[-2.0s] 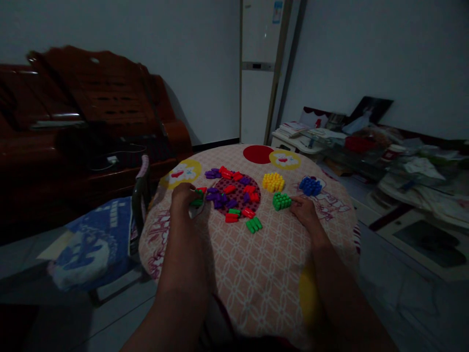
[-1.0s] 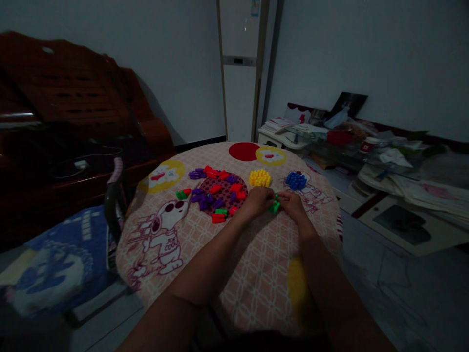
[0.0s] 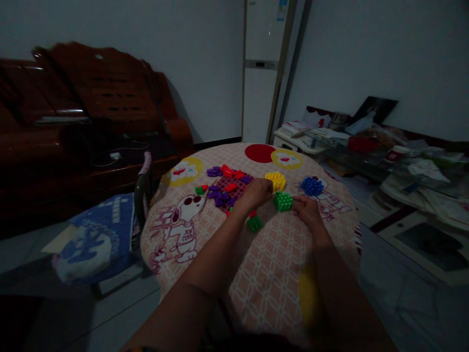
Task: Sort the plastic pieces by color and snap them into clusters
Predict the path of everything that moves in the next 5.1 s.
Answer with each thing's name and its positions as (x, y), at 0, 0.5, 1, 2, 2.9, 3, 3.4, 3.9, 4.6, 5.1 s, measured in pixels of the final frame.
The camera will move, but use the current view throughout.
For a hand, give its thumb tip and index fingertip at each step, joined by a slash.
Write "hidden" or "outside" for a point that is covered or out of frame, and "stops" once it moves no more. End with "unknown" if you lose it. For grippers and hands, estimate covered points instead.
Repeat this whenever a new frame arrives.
green plastic piece: (229, 213) (233, 213) (268, 190) hidden hidden hidden hidden hidden hidden hidden
green plastic piece: (199, 191) (199, 191) (199, 191) (199, 191) (244, 182) (264, 195) (280, 197) hidden hidden hidden
wide green plastic piece: (254, 224) (254, 224) (254, 224) (254, 224) (254, 224) (254, 224) (254, 224) (254, 224) (252, 225) (277, 192)
left hand: (268, 197)/(270, 195) (236, 214)/(240, 213) (269, 195)/(269, 192) (265, 201)/(267, 191) (241, 183)/(241, 183) (259, 193)/(260, 192) (273, 206)/(279, 205) (255, 201)/(259, 200) (254, 224)/(258, 222) (275, 193)/(273, 191)

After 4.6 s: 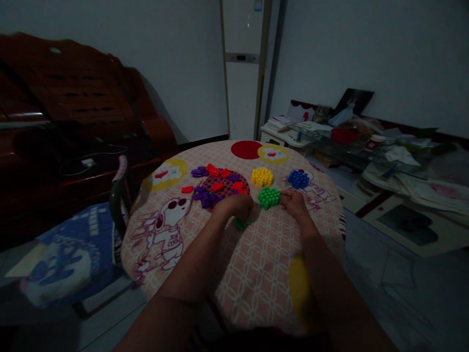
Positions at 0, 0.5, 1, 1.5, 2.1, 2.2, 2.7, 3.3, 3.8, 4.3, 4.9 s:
wide green plastic piece: (241, 223) (264, 188) hidden hidden hidden hidden hidden hidden hidden hidden hidden
left hand: (243, 222)/(247, 219) (261, 189)/(260, 187) (277, 203)/(276, 200) (278, 204)/(276, 204) (251, 211)/(250, 205) (256, 219)/(251, 210) (258, 207)/(257, 203) (261, 206)/(259, 200) (266, 217)/(260, 192) (281, 222)/(280, 210) (275, 206)/(277, 198)

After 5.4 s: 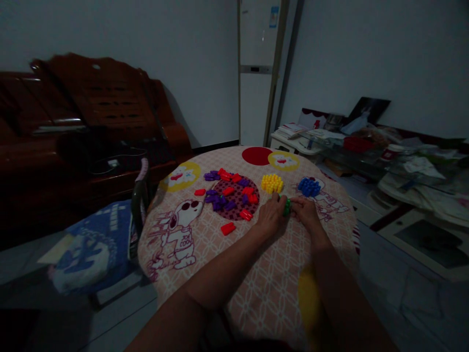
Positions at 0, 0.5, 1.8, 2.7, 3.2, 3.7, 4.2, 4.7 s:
red plastic piece: hidden hidden hidden (289, 211) (305, 206) (317, 202) (317, 202) hidden
red plastic piece: hidden hidden hidden hidden hidden (252, 182) (290, 204) (319, 202)
left hand: (288, 214)/(286, 204) (242, 178)/(237, 166) (240, 184)/(245, 176) (297, 204)/(297, 203) (243, 186)/(242, 180) (252, 182)/(253, 178) (293, 199)/(288, 198) (286, 195)/(283, 193)
right hand: (291, 206)/(287, 201) (292, 207)/(287, 201) (290, 207)/(288, 203) (292, 213)/(289, 213) unknown

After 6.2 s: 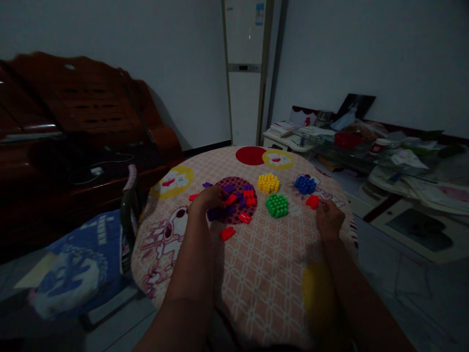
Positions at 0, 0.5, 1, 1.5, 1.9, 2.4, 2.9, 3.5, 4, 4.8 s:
red plastic piece: (230, 200) (251, 188) (294, 202) (296, 202) (313, 201) hidden hidden hidden hidden hidden
red plastic piece: hidden hidden (229, 195) (229, 195) (229, 195) (229, 195) (234, 189) (291, 211) (286, 208) (306, 206)
left hand: (223, 206)/(226, 199) (249, 189)/(253, 186) (293, 203)/(290, 197) (291, 198)/(287, 199) (257, 178)/(255, 176) (220, 178)/(219, 175) (233, 187)/(231, 186) (288, 207)/(294, 195) (283, 209)/(292, 195) (236, 176)/(238, 167)
right hand: (320, 204)/(318, 202) (314, 204)/(311, 202) (296, 210)/(296, 198) (298, 208)/(296, 203) (314, 205)/(313, 207) (312, 207)/(313, 208) (318, 203)/(316, 203) (297, 210)/(290, 200) (291, 211)/(286, 209) (308, 209)/(310, 213)

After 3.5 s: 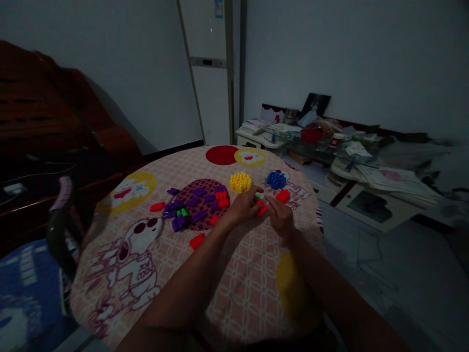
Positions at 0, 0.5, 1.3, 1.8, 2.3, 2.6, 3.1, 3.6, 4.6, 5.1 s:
red plastic piece: (262, 209) (257, 206) (278, 202) (278, 201) hidden hidden hidden hidden hidden hidden
red plastic piece: (157, 206) (157, 206) (157, 206) (157, 206) hidden hidden hidden (223, 189) (297, 194) hidden
left hand: (259, 205)/(264, 193) (255, 208)/(263, 193) (202, 179)/(203, 170) (155, 189)/(153, 185) (171, 206)/(171, 204) (191, 202)/(193, 200) (219, 191)/(222, 187) (220, 191)/(221, 189) (252, 193)/(254, 190) (227, 185)/(228, 182)
right hand: (268, 207)/(261, 198) (262, 209)/(258, 207) (280, 205)/(282, 208) (279, 204)/(284, 206) (282, 201)/(285, 207) (282, 201)/(285, 207) (283, 201)/(285, 208) (282, 200)/(284, 208) (297, 197)/(299, 199) (288, 204)/(290, 204)

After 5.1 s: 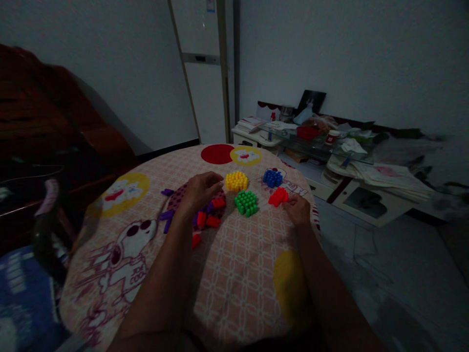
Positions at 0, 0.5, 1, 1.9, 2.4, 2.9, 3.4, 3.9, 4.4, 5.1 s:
wide red plastic piece: (218, 202) (218, 202) (221, 188) (275, 195) hidden hidden hidden hidden hidden hidden
left hand: (222, 185)/(223, 182) (214, 200)/(216, 197) (223, 194)/(221, 192) (271, 188)/(270, 189) (272, 188)/(269, 191) (264, 201)/(264, 191) (214, 218)/(212, 215) (264, 190)/(265, 186) (265, 195)/(265, 190) (276, 203)/(271, 194)

